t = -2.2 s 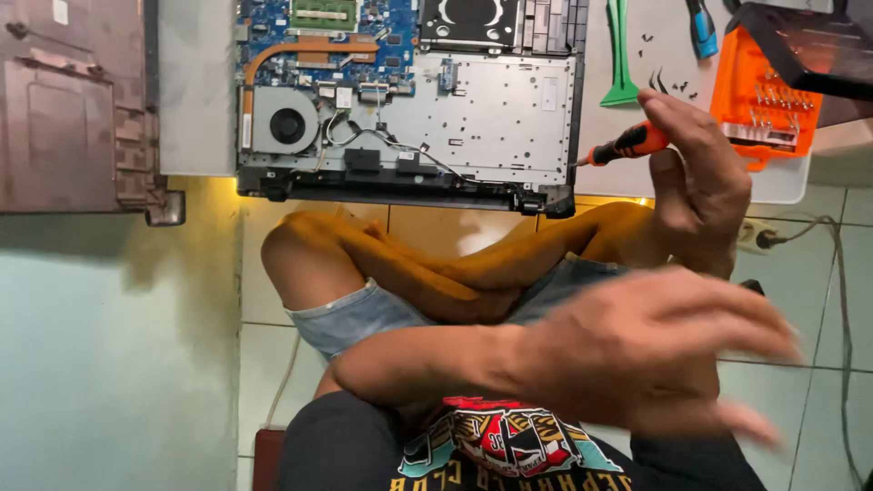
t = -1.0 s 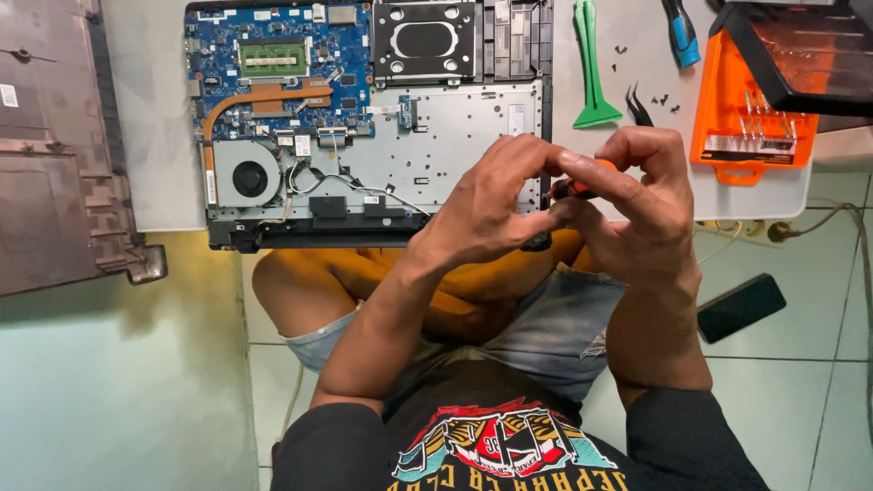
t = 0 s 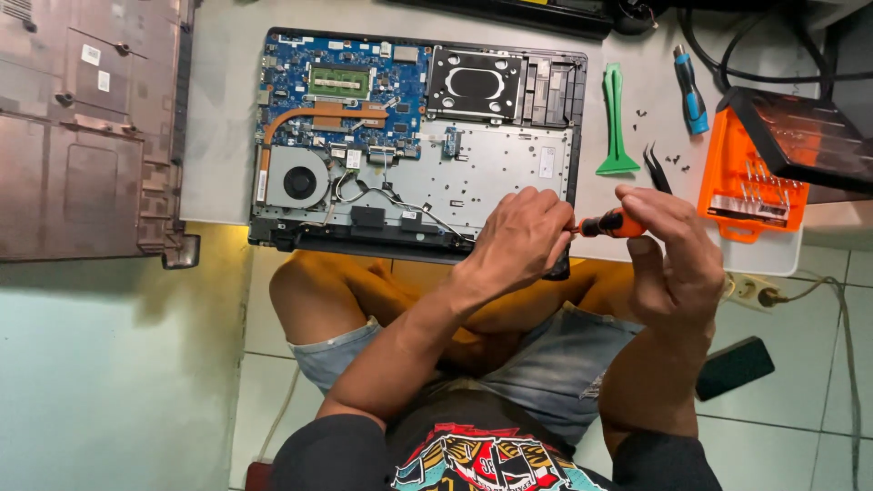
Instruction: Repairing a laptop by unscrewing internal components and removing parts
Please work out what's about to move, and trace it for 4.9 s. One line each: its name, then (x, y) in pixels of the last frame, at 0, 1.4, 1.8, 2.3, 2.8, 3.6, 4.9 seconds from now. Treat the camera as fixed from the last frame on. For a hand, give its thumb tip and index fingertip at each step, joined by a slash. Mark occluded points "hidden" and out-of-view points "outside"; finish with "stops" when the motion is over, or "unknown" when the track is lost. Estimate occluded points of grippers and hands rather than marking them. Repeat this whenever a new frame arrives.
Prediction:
orange and black screwdriver: (610, 224) (626, 180) (628, 180) (617, 182) (638, 170) (624, 163) (612, 181)
left hand: (568, 232)/(560, 227) (535, 211)/(533, 212) (547, 228)/(550, 233) (550, 236)/(556, 233) (553, 236)/(560, 212) (561, 227)/(556, 215) (550, 234)/(553, 214)
right hand: (635, 231)/(630, 203) (627, 192)/(661, 156) (630, 191)/(665, 157) (615, 191)/(625, 159) (627, 166)/(649, 138) (600, 171)/(641, 142) (612, 197)/(635, 167)

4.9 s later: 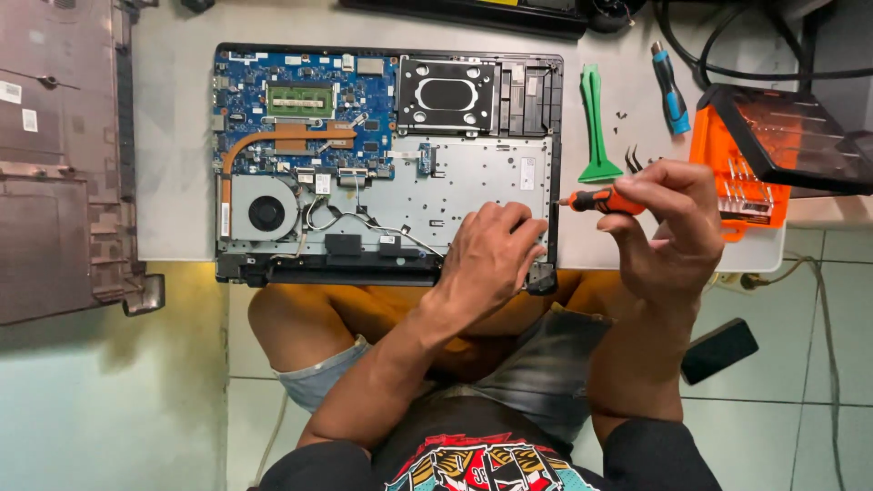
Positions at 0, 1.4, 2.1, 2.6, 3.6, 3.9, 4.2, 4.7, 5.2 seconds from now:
orange and black screwdriver: (603, 200) (608, 199) (608, 193) (605, 190) (645, 175) (615, 152) (612, 155) (593, 154) (601, 148)
left hand: (539, 247)/(541, 227) (535, 248)/(537, 233) (550, 239)/(536, 233) (549, 235)/(541, 227) (535, 218)/(524, 214) (515, 211)/(512, 202) (506, 219)/(507, 200) stops
right hand: (603, 218)/(626, 185) (624, 222)/(645, 176) (641, 187)/(637, 169) (604, 190)/(640, 162) (669, 177)/(701, 151) (622, 158)/(653, 125) (618, 156)/(650, 125) (582, 162)/(601, 126) (592, 149)/(623, 117)

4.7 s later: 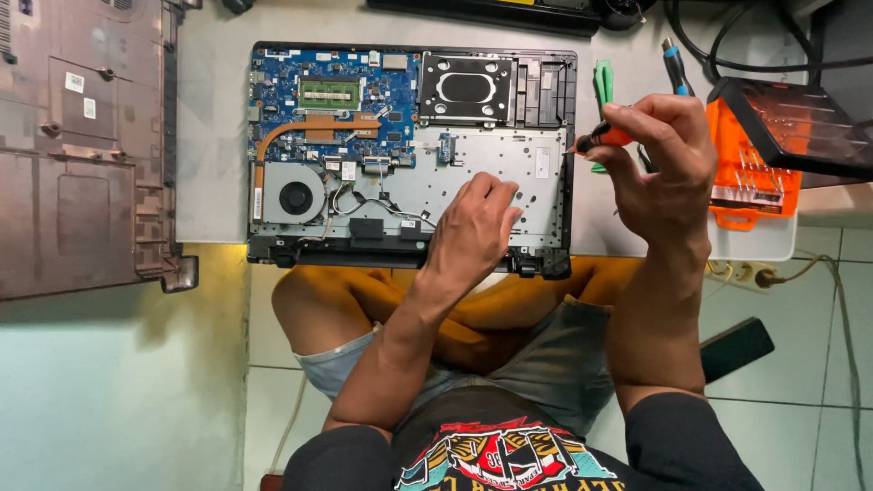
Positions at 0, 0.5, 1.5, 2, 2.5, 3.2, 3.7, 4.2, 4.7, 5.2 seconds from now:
orange and black screwdriver: (603, 138) (611, 132) (621, 128) (619, 120) (611, 128) (603, 127) (602, 126) (609, 128) (613, 131) (641, 130)
right hand: (592, 145)/(611, 110) (602, 133)/(632, 102) (578, 139)/(653, 111) (603, 128)/(633, 87) (584, 135)/(615, 94) (637, 116)/(621, 85) (643, 114)/(628, 92) (646, 119)/(636, 96) (624, 121)/(637, 105) (682, 117)/(694, 82)

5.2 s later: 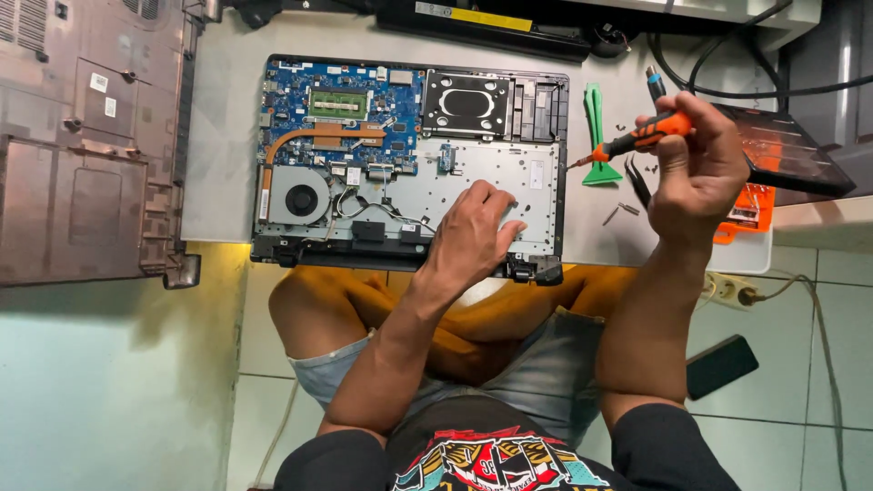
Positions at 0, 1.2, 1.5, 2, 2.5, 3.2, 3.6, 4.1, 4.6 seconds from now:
orange and black screwdriver: (633, 140) (670, 238) (663, 241) (651, 245) (587, 344) (492, 360) stops
black plastic strip with brass inserts: (559, 198) (559, 198) (550, 192) (556, 192) (535, 223) (497, 341) (443, 355) (378, 372) (369, 340)
left hand: (520, 227)/(512, 205) (551, 174)/(564, 139) (533, 149)/(545, 145) (561, 134)/(551, 133) (505, 170)/(497, 162) (447, 312)/(431, 308) outside (305, 375)/(290, 372) (303, 334)/(292, 328)
right hand: (670, 131)/(680, 101) (725, 240)/(723, 218) (710, 244)/(707, 223) (702, 247)/(701, 225) (585, 327)/(579, 306) (528, 403)/(553, 333) outside (553, 222)/(566, 185) (657, 29)/(690, 3)

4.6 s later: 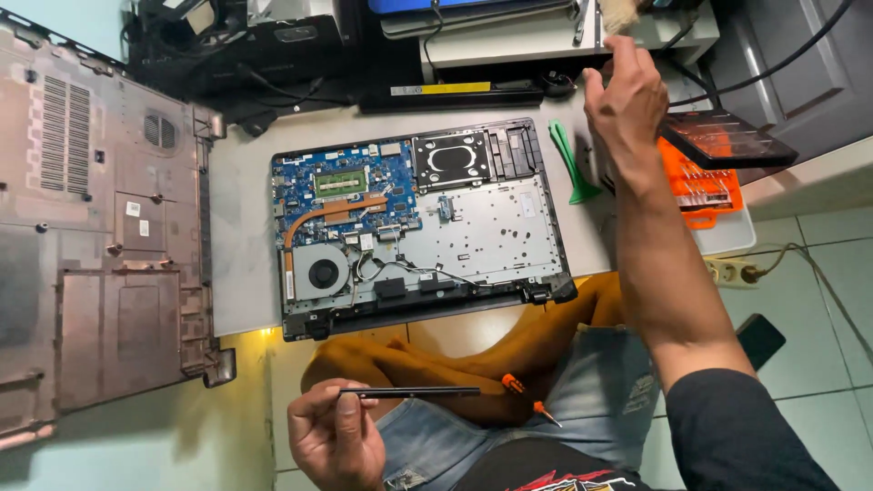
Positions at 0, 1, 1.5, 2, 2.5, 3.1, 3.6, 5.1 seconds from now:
black plastic strip with brass inserts: (409, 391) (440, 400) (485, 347) (491, 372) (487, 370) (490, 381) (490, 385) (486, 403)
black plastic strip with slots: hidden (614, 19) (536, 303) (505, 379) (502, 377) (502, 385) (502, 389) (581, 235)
left hand: (347, 398)/(335, 396) (386, 380)/(381, 371) (463, 337)/(455, 322) (469, 352)/(461, 332) (468, 353)/(458, 333) (463, 354)/(458, 337) (465, 355)/(459, 338) (460, 368)/(456, 348)
right hand: (590, 69)/(610, 45) (640, 44)/(639, 48) (577, 360)/(584, 356) (543, 397)/(541, 381) (536, 406)/(534, 390) (531, 412)/(527, 402) (530, 415)/(523, 406) (591, 281)/(590, 267)

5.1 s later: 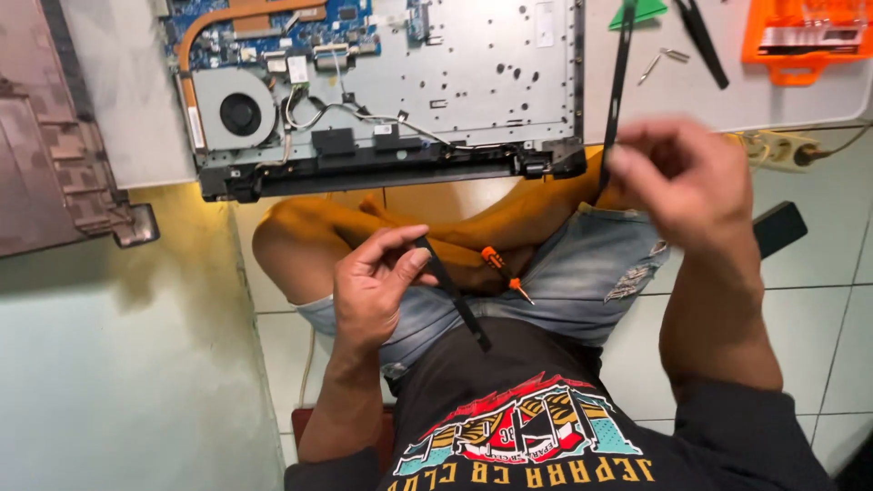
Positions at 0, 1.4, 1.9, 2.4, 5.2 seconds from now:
black plastic strip with brass inserts: (453, 292) (445, 286) (438, 278) (424, 205) (423, 239)
black plastic strip with slots: (618, 85) (599, 37) hidden hidden hidden
left hand: (424, 254)/(422, 228) (412, 249)/(412, 225) (403, 241)/(403, 218) (393, 226)/(394, 225) (420, 250)/(436, 225)
right hand: (614, 156)/(618, 135) (613, 71)/(608, 45) unknown

